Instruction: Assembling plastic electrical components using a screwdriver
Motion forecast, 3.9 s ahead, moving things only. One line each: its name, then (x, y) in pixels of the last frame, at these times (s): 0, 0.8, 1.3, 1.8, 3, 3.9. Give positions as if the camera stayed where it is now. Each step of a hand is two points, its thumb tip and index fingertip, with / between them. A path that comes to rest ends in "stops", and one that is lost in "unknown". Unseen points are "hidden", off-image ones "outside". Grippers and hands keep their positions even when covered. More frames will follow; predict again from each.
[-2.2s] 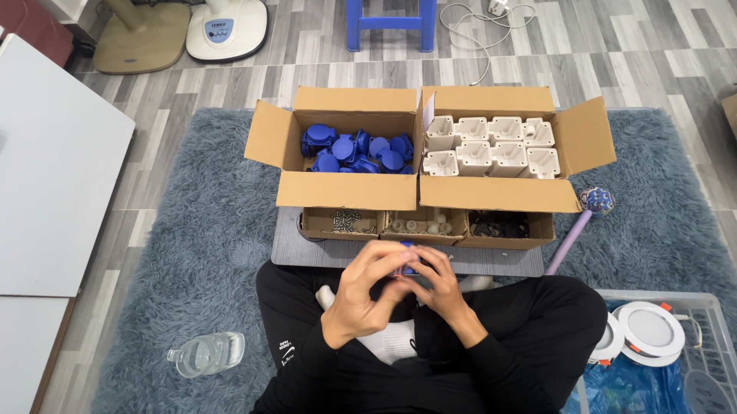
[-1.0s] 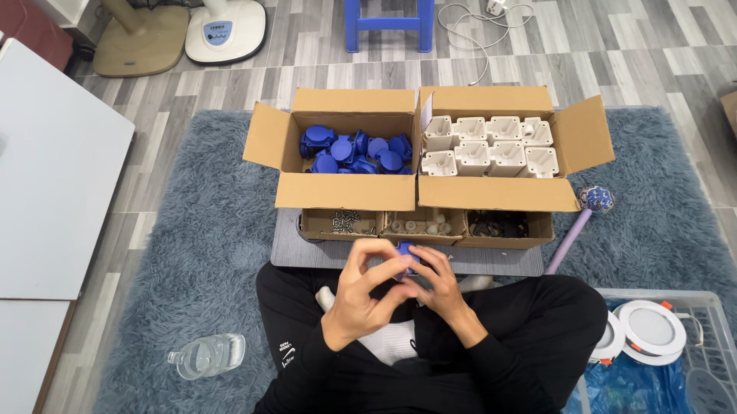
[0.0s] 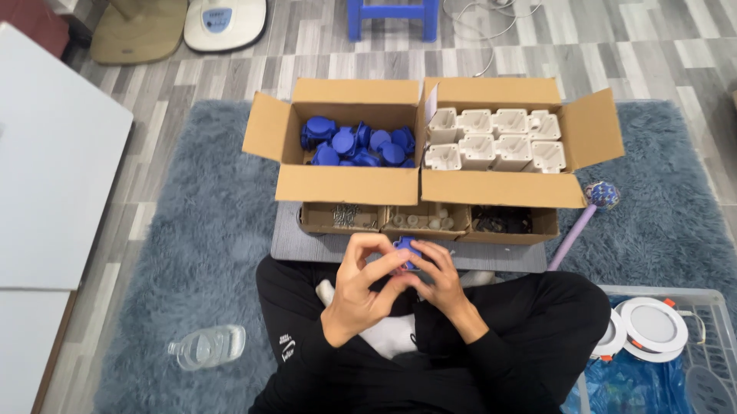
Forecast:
orange-handled screwdriver: (397, 271) (376, 256) (295, 210) (333, 198) (292, 286) (298, 287)
left hand: (414, 277)/(412, 250) (380, 261)/(393, 256) (315, 218)/(262, 201) (352, 209)/(321, 186) (302, 293)/(233, 277) (311, 293)/(244, 274)
right hand: (401, 273)/(407, 255) (406, 273)/(407, 253) (400, 270)/(408, 255) (404, 270)/(409, 254) (415, 276)/(398, 265) (409, 289)/(411, 282)

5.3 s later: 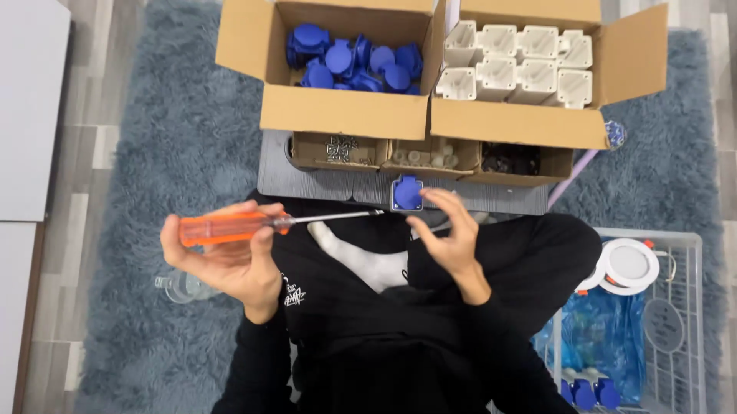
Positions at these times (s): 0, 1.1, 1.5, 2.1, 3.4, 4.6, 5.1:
orange-handled screwdriver: (248, 225) (369, 168) (400, 164) (404, 164) (401, 165) (403, 162) (397, 163)
left hand: (269, 225)/(167, 217) (389, 175)/(358, 134) (424, 174)/(419, 141) (413, 170)/(421, 138) (410, 175)/(415, 139) (408, 171)/(414, 134) (405, 169)/(407, 132)
right hand: (409, 214)/(424, 193) (391, 212)/(395, 213) stops

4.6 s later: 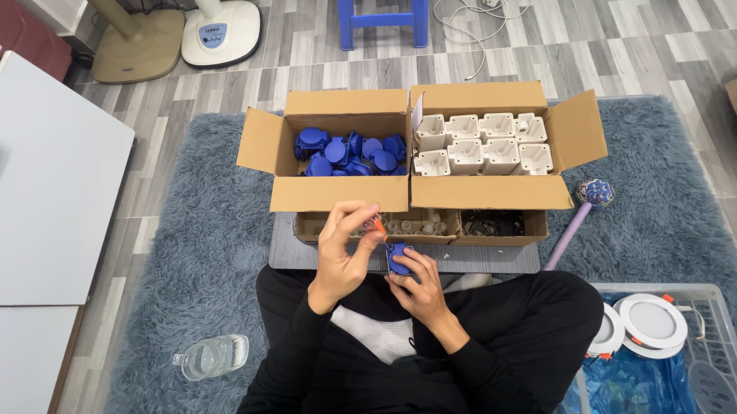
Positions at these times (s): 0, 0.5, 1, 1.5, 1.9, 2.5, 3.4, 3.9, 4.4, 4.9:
left hand: (381, 233)/(381, 204) (378, 232)/(375, 203) (382, 235)/(375, 205) (382, 237)/(375, 207) (374, 235)/(375, 204) (379, 234)/(375, 205) (383, 232)/(370, 214) (386, 221)/(377, 194) (384, 222)/(382, 198) (394, 224)/(386, 195)

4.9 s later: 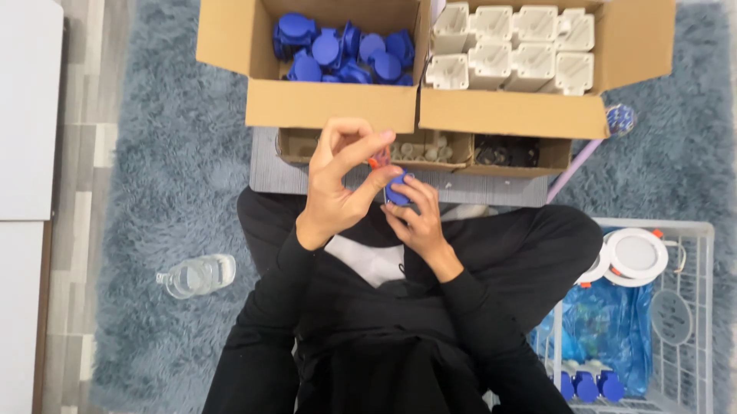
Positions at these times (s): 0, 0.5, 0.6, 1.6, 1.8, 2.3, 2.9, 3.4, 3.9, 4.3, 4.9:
orange-handled screwdriver: (379, 158) (379, 162) (378, 160) (379, 155) (380, 156) (352, 192) (405, 311) (409, 321) (400, 292) stops
white socket box with blue lid: (398, 191) (400, 191) (399, 189) (401, 188) (401, 188) (402, 187) (398, 188) (406, 199) (425, 224) (426, 225) (400, 256)
left hand: (400, 170)/(394, 133) (401, 175)/(387, 124) (401, 168)/(390, 127) (392, 165)/(392, 120) (398, 161)/(388, 114) (383, 201)/(347, 137) (400, 321)/(422, 293) (415, 333)/(432, 309) (414, 309)/(414, 288) (409, 282)/(414, 265) (388, 238)/(407, 233)
right hand: (383, 204)/(386, 204) (385, 206)/(388, 205) (385, 206)/(389, 206) (387, 205)/(390, 205) (387, 205)/(390, 205) (388, 205)/(391, 205) (380, 210)/(410, 176) (393, 216)/(422, 180) (426, 240)/(442, 205) (427, 244)/(444, 202) (403, 278)/(403, 242)

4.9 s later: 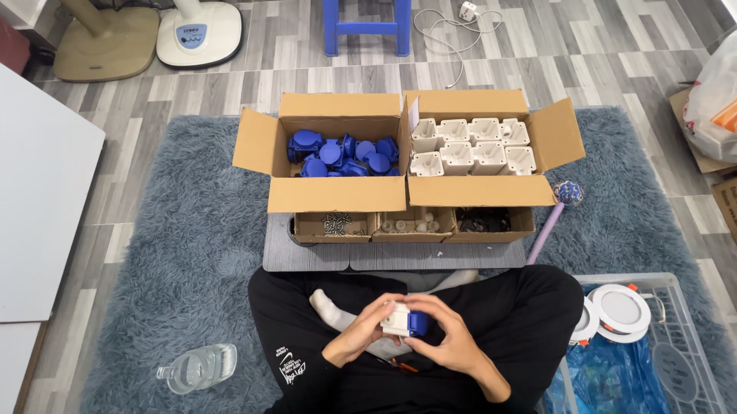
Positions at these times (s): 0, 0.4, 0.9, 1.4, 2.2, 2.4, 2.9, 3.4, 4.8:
white socket box with blue lid: (404, 321) (406, 310) (404, 314) (414, 316) (412, 311) (412, 312) (404, 315) (417, 314) outside
left hand: (391, 305)/(408, 301) (407, 332)/(402, 294) (401, 314)/(403, 296) (404, 321)/(402, 287) (410, 343)/(402, 289) (405, 328)/(402, 290) (399, 319)/(403, 294) (413, 341)/(412, 303) (438, 315)/(440, 300)
right hand: (410, 342)/(406, 305) (416, 317)/(414, 290) (413, 339)/(415, 292) (417, 332)/(417, 295) (421, 320)/(416, 292) (418, 335)/(414, 295) (414, 339)/(410, 300) (418, 327)/(417, 292) outside/(658, 405)

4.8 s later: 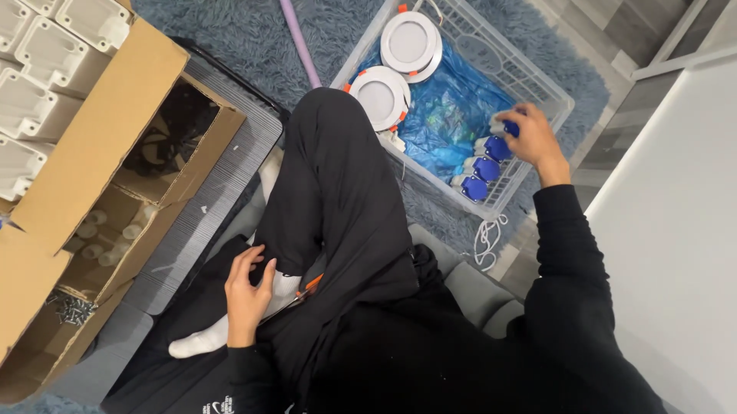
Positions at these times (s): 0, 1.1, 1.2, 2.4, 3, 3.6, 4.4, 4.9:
blue socket cover: hidden hidden hidden outside (126, 377) (137, 351) (158, 323) (165, 312)
left hand: (275, 260)/(264, 245) outside outside outside (106, 388)/(104, 348) (115, 372)/(112, 332) (193, 324)/(140, 309) (192, 313)/(150, 302)
right hand: (505, 137)/(498, 119) (344, 137)/(332, 117) (306, 163)/(302, 139) (295, 167)/(294, 152) (135, 242)/(153, 223) (155, 198)/(194, 173) (163, 196)/(164, 157) (168, 228)/(148, 221)

